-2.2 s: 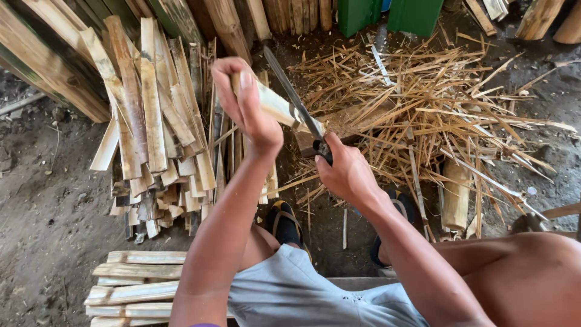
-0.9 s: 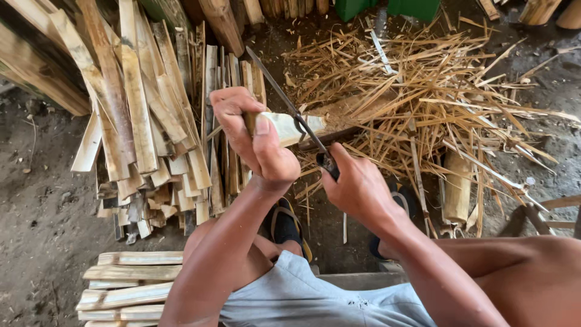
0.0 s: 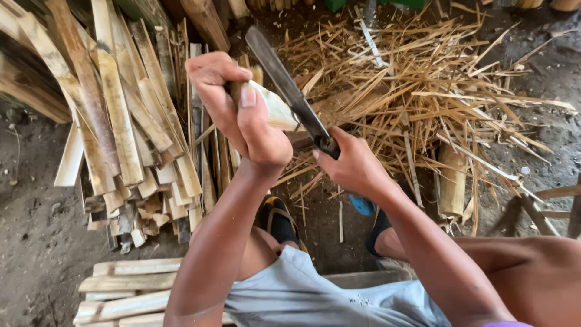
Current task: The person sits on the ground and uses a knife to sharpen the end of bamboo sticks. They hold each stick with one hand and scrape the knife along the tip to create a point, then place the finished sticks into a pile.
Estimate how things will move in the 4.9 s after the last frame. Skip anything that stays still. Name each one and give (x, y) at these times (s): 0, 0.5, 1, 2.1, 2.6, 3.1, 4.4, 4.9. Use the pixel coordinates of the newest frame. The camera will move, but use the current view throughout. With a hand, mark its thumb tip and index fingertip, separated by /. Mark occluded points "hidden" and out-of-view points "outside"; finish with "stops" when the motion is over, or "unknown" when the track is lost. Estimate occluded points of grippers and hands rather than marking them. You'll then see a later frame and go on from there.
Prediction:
long machete knife with dark handle: (298, 102) (291, 106) (270, 91) (256, 98) (265, 113) (294, 124) (264, 119) (290, 128)
pale split bamboo stick: (272, 109) (273, 110) (268, 104) (237, 88) (241, 93) (246, 94) (273, 117) (271, 119)
left hand: (251, 101)/(244, 87) (247, 101)/(235, 90) (251, 101)/(240, 87) (196, 76)/(200, 70) (191, 72)/(190, 68) (193, 62)/(196, 56) (233, 112)/(221, 106) (231, 114)/(214, 109)
right hand: (316, 158)/(321, 146) (314, 159)/(324, 147) (308, 170)/(319, 156) (297, 153)/(305, 138) (301, 153)/(307, 144) (307, 150)/(312, 137) (311, 184)/(317, 169) (311, 187)/(324, 176)

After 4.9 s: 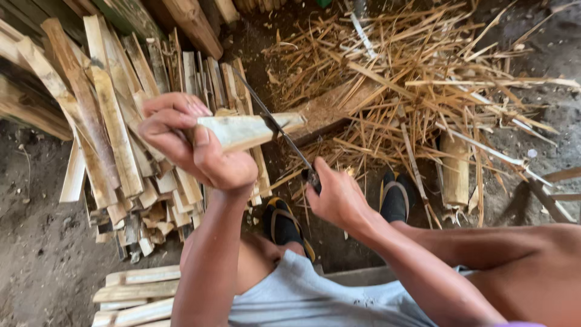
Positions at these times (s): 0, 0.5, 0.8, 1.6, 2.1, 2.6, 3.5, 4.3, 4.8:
long machete knife with dark handle: (280, 130) (269, 141) (276, 121) (309, 131) (317, 131) (360, 113) (293, 112) (292, 107) (294, 104)
pale split bamboo stick: (247, 130) (234, 126) (222, 120) (211, 109) (210, 107) (223, 102) (261, 130) (260, 127) (248, 116)
left hand: (204, 130)/(186, 126) (185, 124)/(163, 121) (157, 108)/(145, 107) (115, 95)/(141, 89) (122, 90)/(143, 88) (152, 81)/(149, 66) (226, 115)/(239, 132) (223, 113)/(237, 131) (201, 100)/(217, 117)
right hand: (306, 188)/(319, 176) (301, 189)/(309, 178) (304, 167)/(311, 152) (318, 165)/(326, 149) (322, 163)/(334, 144) (356, 148)/(361, 146) (320, 177)/(334, 162) (319, 163)/(330, 145) (314, 149)/(323, 135)

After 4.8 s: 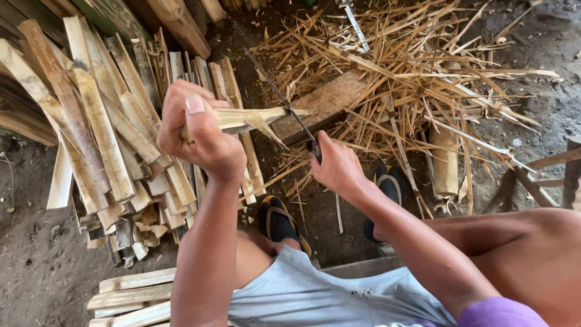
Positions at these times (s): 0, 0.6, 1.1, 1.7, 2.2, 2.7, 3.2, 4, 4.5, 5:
long machete knife with dark handle: (289, 107) (294, 107) (284, 118) (283, 125) (277, 146) (270, 127) (236, 126) (288, 119) (296, 127) (321, 136)
pale split bamboo stick: (245, 118) (225, 109) (218, 116) (243, 138) (250, 138) (243, 139) (239, 132) (214, 121) (217, 127) (209, 127)
left hand: (198, 103)/(214, 120) (134, 87)/(162, 100) (120, 101)/(149, 111) (186, 137)/(209, 145) (194, 141)/(213, 145) (186, 134)/(207, 144) (174, 131)/(202, 140) (116, 117)/(147, 128) (117, 123)/(144, 132) (103, 125)/(131, 135)
right hand: (309, 151)/(317, 137) (318, 152)/(323, 143) (316, 158)/(319, 150) (317, 179)/(324, 168) (304, 194)/(312, 179) (305, 189)/(315, 177) (302, 186)/(308, 175) (317, 156)/(322, 146) (320, 160)/(326, 145) (328, 155)/(333, 144)

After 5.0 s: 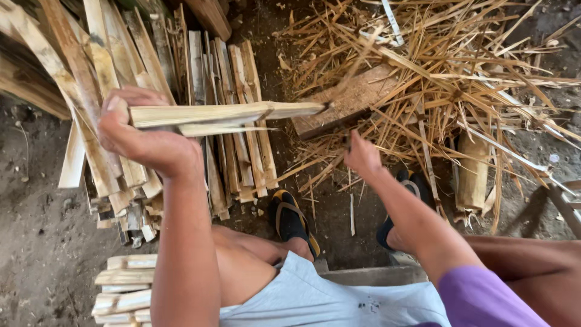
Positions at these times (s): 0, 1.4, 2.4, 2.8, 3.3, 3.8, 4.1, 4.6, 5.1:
long machete knife with dark handle: (340, 129) (303, 117) (334, 117) (344, 118) (285, 116) (295, 103) (264, 110) (272, 106) (340, 118)
pale split bamboo stick: (227, 114) (276, 132) (242, 117) (243, 112) (271, 126) (248, 113) (241, 112) (231, 108) (233, 103)
left hand: (117, 105)/(145, 118) (202, 139)/(237, 134) (140, 108)/(171, 111) (141, 100)/(169, 103) (197, 130)/(233, 122) (154, 102)/(189, 94) (151, 112)/(187, 104) (146, 99)/(180, 99) (134, 82)/(164, 81)
right hand: (345, 149)/(351, 139) (329, 166)/(336, 159) (343, 147)/(351, 127) (352, 153)/(360, 138) (313, 170)/(324, 160) (315, 146)/(324, 138) (311, 163)/(315, 156) (309, 149)/(314, 143) (344, 159)/(353, 143)

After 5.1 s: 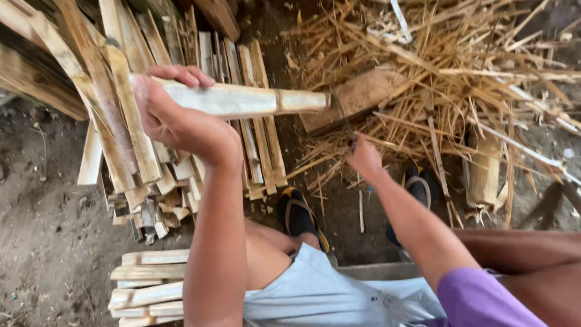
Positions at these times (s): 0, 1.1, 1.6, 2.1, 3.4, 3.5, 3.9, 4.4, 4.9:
long machete knife with dark handle: (344, 118) (312, 99) (310, 107) (326, 110) (307, 103) (309, 107) (318, 107) (297, 102) (320, 101)
pale split bamboo stick: (241, 102) (281, 106) (265, 108) (256, 102) (296, 132) (298, 125) (298, 126) (291, 126) (276, 104)
left hand: (147, 82)/(175, 81) (256, 125)/(231, 99) (231, 111)/(217, 90) (211, 102)/(201, 83) (304, 132)/(273, 122) (296, 127)/(268, 117) (288, 128)/(262, 116) (296, 128)/(269, 120) (254, 96)/(237, 92)
right hand: (349, 158)/(358, 142) (329, 165)/(344, 147) (331, 166)/(340, 152) (343, 158)/(350, 147) (343, 187)/(355, 176) (347, 192)/(362, 183) (346, 193)/(356, 182) (344, 183)/(353, 164) (338, 159)/(345, 152)

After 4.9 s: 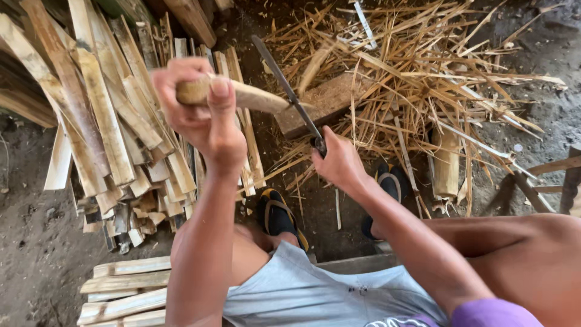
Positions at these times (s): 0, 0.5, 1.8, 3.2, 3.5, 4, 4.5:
long machete knife with dark handle: (293, 98) (321, 117) (253, 93) (298, 106) (299, 115) (319, 119) (310, 116)
pale split bamboo stick: (243, 95) (227, 90) (248, 99) (225, 88) (223, 89) (213, 84) (208, 87)
left hand: (221, 86)/(206, 84) (192, 74)/(182, 77) (222, 99)/(206, 95) (190, 69)/(178, 70) (180, 67)/(171, 69) (157, 57)/(155, 63) (153, 62)/(143, 66)
right hand: (312, 153)/(318, 147) (333, 152)/(339, 138) (314, 174)/(324, 165) (319, 154)/(324, 136) (321, 159)/(324, 156) (332, 158)/(341, 153) (331, 156)/(338, 146)

